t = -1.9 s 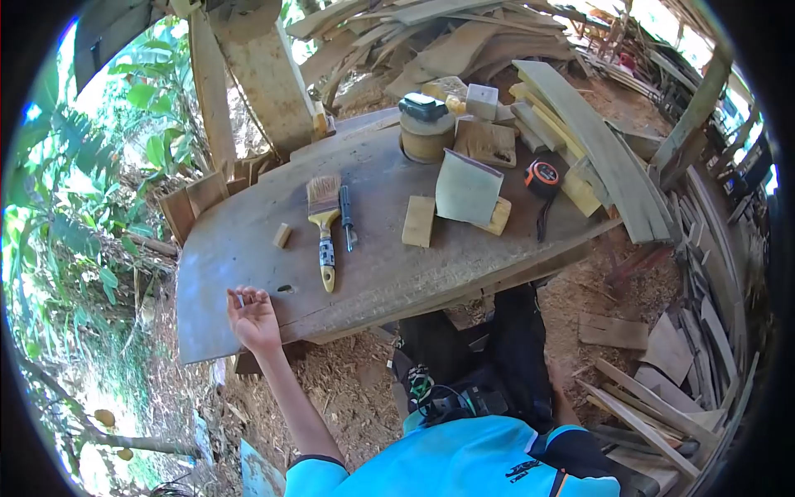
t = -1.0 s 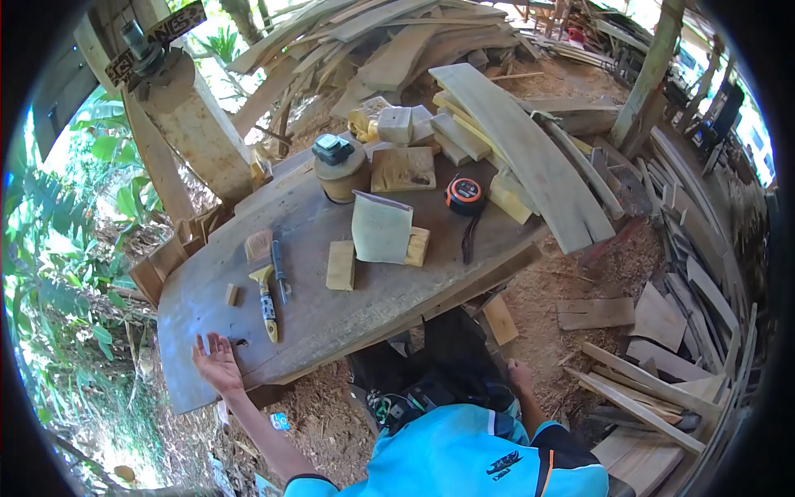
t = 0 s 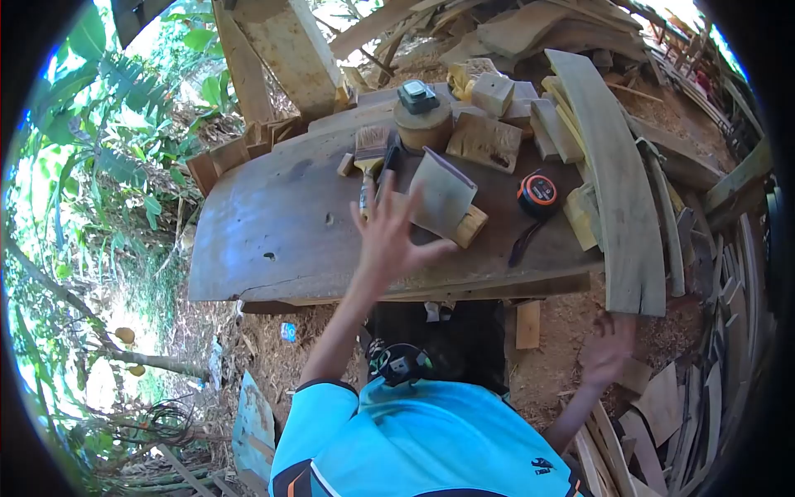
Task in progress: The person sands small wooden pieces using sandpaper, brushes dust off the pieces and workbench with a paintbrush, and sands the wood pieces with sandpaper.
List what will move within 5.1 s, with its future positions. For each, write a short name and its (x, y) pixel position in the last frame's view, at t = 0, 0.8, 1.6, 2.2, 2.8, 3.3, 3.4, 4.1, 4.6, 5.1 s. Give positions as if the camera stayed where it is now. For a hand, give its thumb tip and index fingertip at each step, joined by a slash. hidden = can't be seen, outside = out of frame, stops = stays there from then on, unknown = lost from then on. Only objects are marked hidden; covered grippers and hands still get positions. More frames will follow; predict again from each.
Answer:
yellow-handled paintbrush: (369, 166) (369, 166) (369, 166) (369, 166) (369, 166) (369, 166) (369, 166) (346, 172) (330, 164) (510, 116)
tiny wooden block: (345, 164) (345, 164) (345, 164) (345, 164) (345, 164) (345, 164) (341, 163) (333, 174) (308, 170) (485, 109)
sandpaper sheet: (442, 194) (429, 175) (445, 176) stops
thick yellow wood chunk: (468, 226) (443, 204) (432, 193) stops
long wide wooden plank: (619, 174) (631, 169) (395, 303) (399, 287) (414, 276) stops
short pale wooden slat: hidden hidden hidden hidden (589, 137) (568, 120) (563, 115) (471, 252) (477, 250) (479, 243)
left hand: (450, 246)/(421, 183) (395, 213)/(395, 166) (300, 313)/(303, 312) (317, 310)/(327, 322) (347, 308)/(362, 333) (337, 196)/(334, 182) (346, 173)/(328, 159) (342, 182)/(321, 164) (325, 170)/(300, 161) (498, 128)/(487, 91)
right hand: (629, 354)/(629, 310) (625, 385)/(627, 323) (563, 307)/(526, 294) (495, 238)/(508, 215) (590, 140)/(590, 118) (585, 147)/(584, 123) (579, 143)/(580, 117) (495, 278)/(485, 261) (487, 272)/(491, 249) (486, 264)/(491, 243)

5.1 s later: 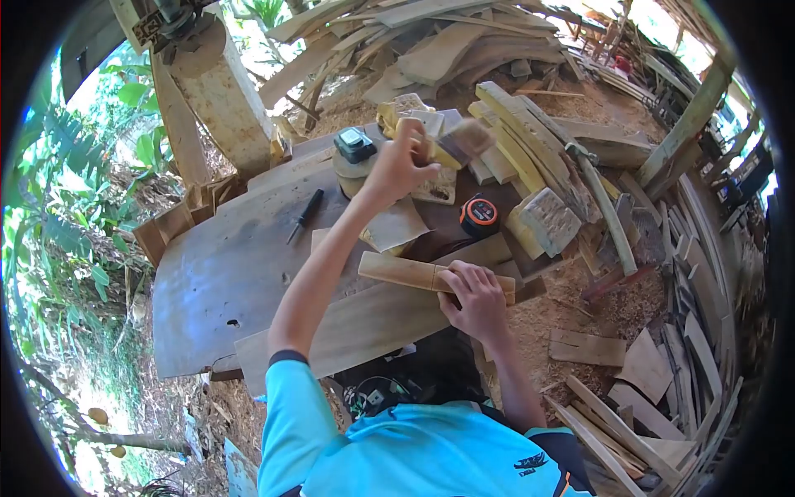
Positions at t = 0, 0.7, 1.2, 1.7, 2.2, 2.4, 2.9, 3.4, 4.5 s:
yellow-handled paintbrush: (445, 152) (444, 188) stops
dark-handled screwdriver: (308, 211) (274, 190) (303, 177) (332, 177) (337, 191) stops
tiny wooden block: (420, 148) (339, 172) (293, 189) (302, 187) (310, 185) (363, 201) (441, 225) stops
sandpaper sheet: (395, 227) (395, 227) (395, 227) (395, 227) (395, 227) (395, 227) (395, 227) (395, 227) (345, 333)
short pale wooden slat: (435, 277) (432, 277) (429, 276) (431, 276) (432, 276) (432, 276) (412, 294) (397, 296) (289, 346)
left hand: (436, 166)/(422, 133) (277, 198)/(267, 199) (308, 183)/(302, 187) (339, 185)/(331, 195) (323, 189)/(318, 182) (367, 215)/(365, 182) (331, 265)/(318, 240) (358, 319)/(341, 288) (308, 355)/(257, 322)
right hand: (445, 294)/(446, 275) (444, 294)/(445, 272) (442, 293)/(444, 272) (443, 293)/(444, 271) (444, 294)/(445, 271) (444, 294)/(445, 272) (426, 306)/(416, 293) (410, 309)/(403, 295) (362, 354)/(346, 327)

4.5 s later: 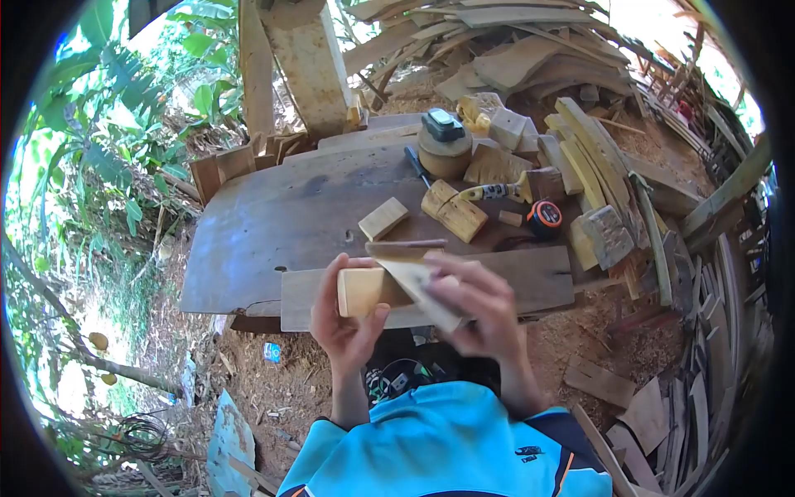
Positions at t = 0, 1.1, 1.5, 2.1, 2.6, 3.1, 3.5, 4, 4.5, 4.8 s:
sandpaper sheet: (420, 291) (439, 295) (430, 285) (435, 253) (413, 241) (427, 254) (443, 255) (424, 274) (458, 260) (435, 279)
short pale wooden slat: (368, 290) (398, 249) (389, 242) (427, 242) (395, 219) (411, 232) (435, 242) (388, 233) (442, 236) (399, 250)
left hand: (385, 302)/(341, 258) (333, 223)/(350, 225) (342, 209)/(367, 207) (421, 219)/(445, 170) (371, 194)/(388, 140) (378, 197)/(401, 144) (416, 216)/(424, 140) (360, 204)/(328, 123) (439, 220)/(391, 115) (397, 240)/(383, 139)
right hand: (444, 309)/(435, 279) (440, 276)/(432, 254) (438, 275)/(421, 254) (440, 273)/(420, 200) (432, 279)/(412, 217) (446, 310)/(427, 243) (448, 321)/(434, 246) (417, 349)/(419, 259) (449, 366)/(443, 245) (423, 359)/(429, 263)

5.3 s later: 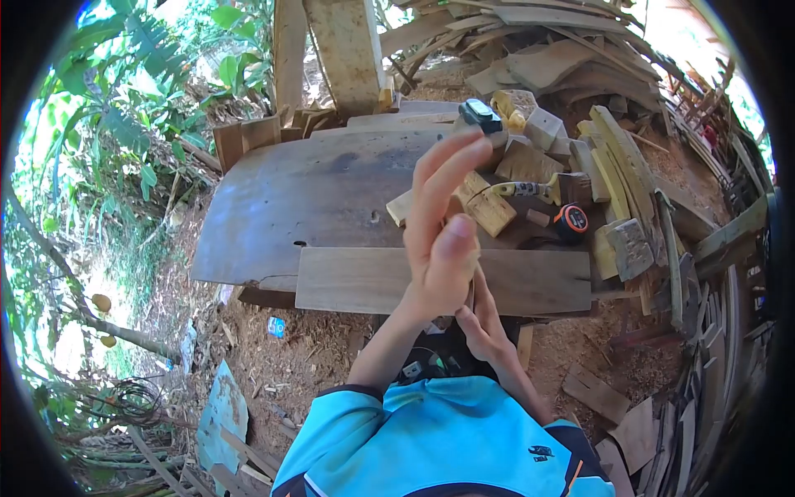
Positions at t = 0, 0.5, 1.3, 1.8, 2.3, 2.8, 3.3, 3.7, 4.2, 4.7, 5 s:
sandpaper sheet: (471, 293) (488, 261) (488, 261) (488, 261) (488, 261) (488, 261) (494, 251) (501, 255) (449, 281) (443, 292) (442, 276)
short pale wooden slat: (439, 266) (414, 313) (381, 293) (382, 290) (382, 287) (382, 285) (387, 263) (406, 268) (409, 256) (425, 260) (422, 242)
left hand: (470, 233)/(492, 160) (317, 372)/(435, 289) (391, 316)/(435, 246) (339, 315)/(400, 242) (345, 303)/(401, 248) (345, 312)/(396, 269) (310, 261)/(338, 254) (334, 264)/(363, 258) (369, 275)/(366, 187) (410, 279)/(443, 219) (415, 261)/(447, 189)
right hand: (451, 307)/(469, 249) (570, 259)/(544, 221) (493, 386)/(466, 340) (391, 350)/(384, 317) (399, 347)/(391, 313) (473, 381)/(457, 337) (475, 295)/(493, 250) (497, 286)/(501, 261) (453, 319)/(455, 286) (436, 284)/(457, 229) (430, 265)/(439, 187)

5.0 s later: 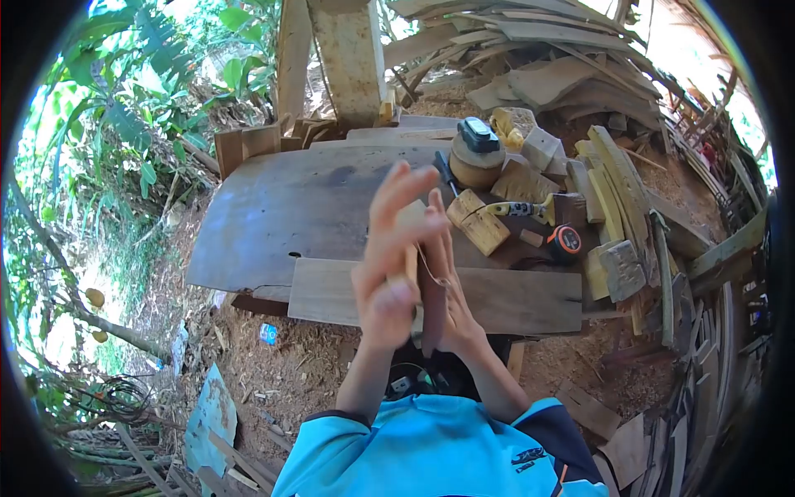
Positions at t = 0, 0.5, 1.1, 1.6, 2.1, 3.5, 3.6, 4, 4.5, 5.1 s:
sandpaper sheet: (431, 298) (444, 288) (396, 326) (433, 310) (499, 246) (498, 218) (494, 188) (500, 226) (564, 267) (418, 246)
short pale wooden slat: (411, 267) (416, 270) (376, 272) (403, 260) (473, 235) (484, 241) (475, 248) (488, 268) (485, 236) hidden
left hand: (403, 286)/(438, 216) (425, 296)/(468, 232) (347, 284)/(315, 183) (388, 244)/(387, 143) (458, 239)/(443, 167) (499, 241)/(497, 200) (497, 245)/(497, 210) (511, 264)/(510, 235) (488, 252)/(494, 226) (498, 294)/(486, 243)
right hand: (419, 286)/(431, 209) (430, 258)/(433, 185) (400, 312)/(399, 226) (449, 285)/(426, 255) (479, 218)/(478, 147) (489, 202)/(511, 95) (485, 188)/(499, 80) (491, 235)/(508, 140) (632, 280)/(601, 169) (426, 262)/(384, 185)

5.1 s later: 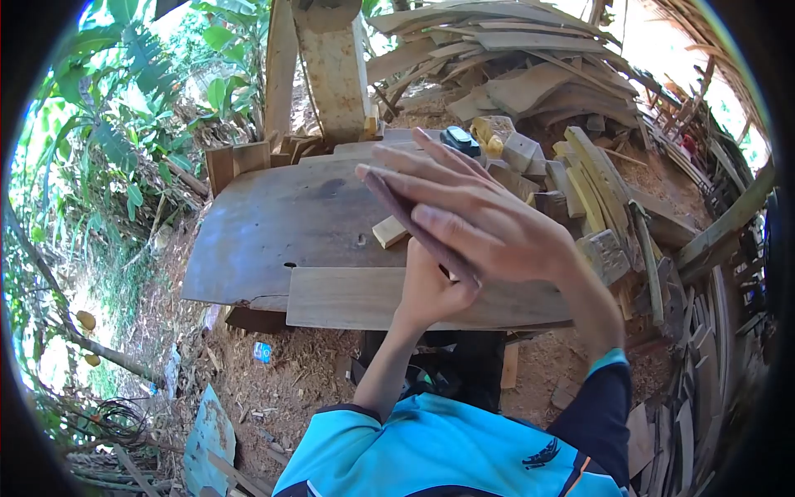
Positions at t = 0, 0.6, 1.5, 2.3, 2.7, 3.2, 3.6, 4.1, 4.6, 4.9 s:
sandpaper sheet: (416, 227) (405, 305) (421, 210) (413, 284) (402, 273) (387, 237) (378, 266) (383, 272) (370, 254) (403, 286)
short pale wooden slat: hidden hidden (438, 247) (404, 249) (380, 250) (372, 227) (345, 249) (372, 278) (361, 273) (376, 275)
left hand: (488, 277)/(474, 233) (461, 248)/(452, 230) (464, 265)/(456, 215) (385, 271)/(404, 205) (356, 267)/(355, 192) (350, 240)/(343, 170) (307, 255)/(310, 183) (342, 286)/(362, 278) (335, 269)/(353, 293) (305, 295)/(323, 302)
right hand: (423, 244)/(383, 180) (390, 239)/(362, 182) (409, 201)/(360, 149) (399, 279)/(384, 214) (401, 284)/(389, 232) (384, 241)/(373, 179) (372, 265)/(360, 231) (383, 262)/(367, 236) (379, 270)/(343, 240) (398, 262)/(386, 275)

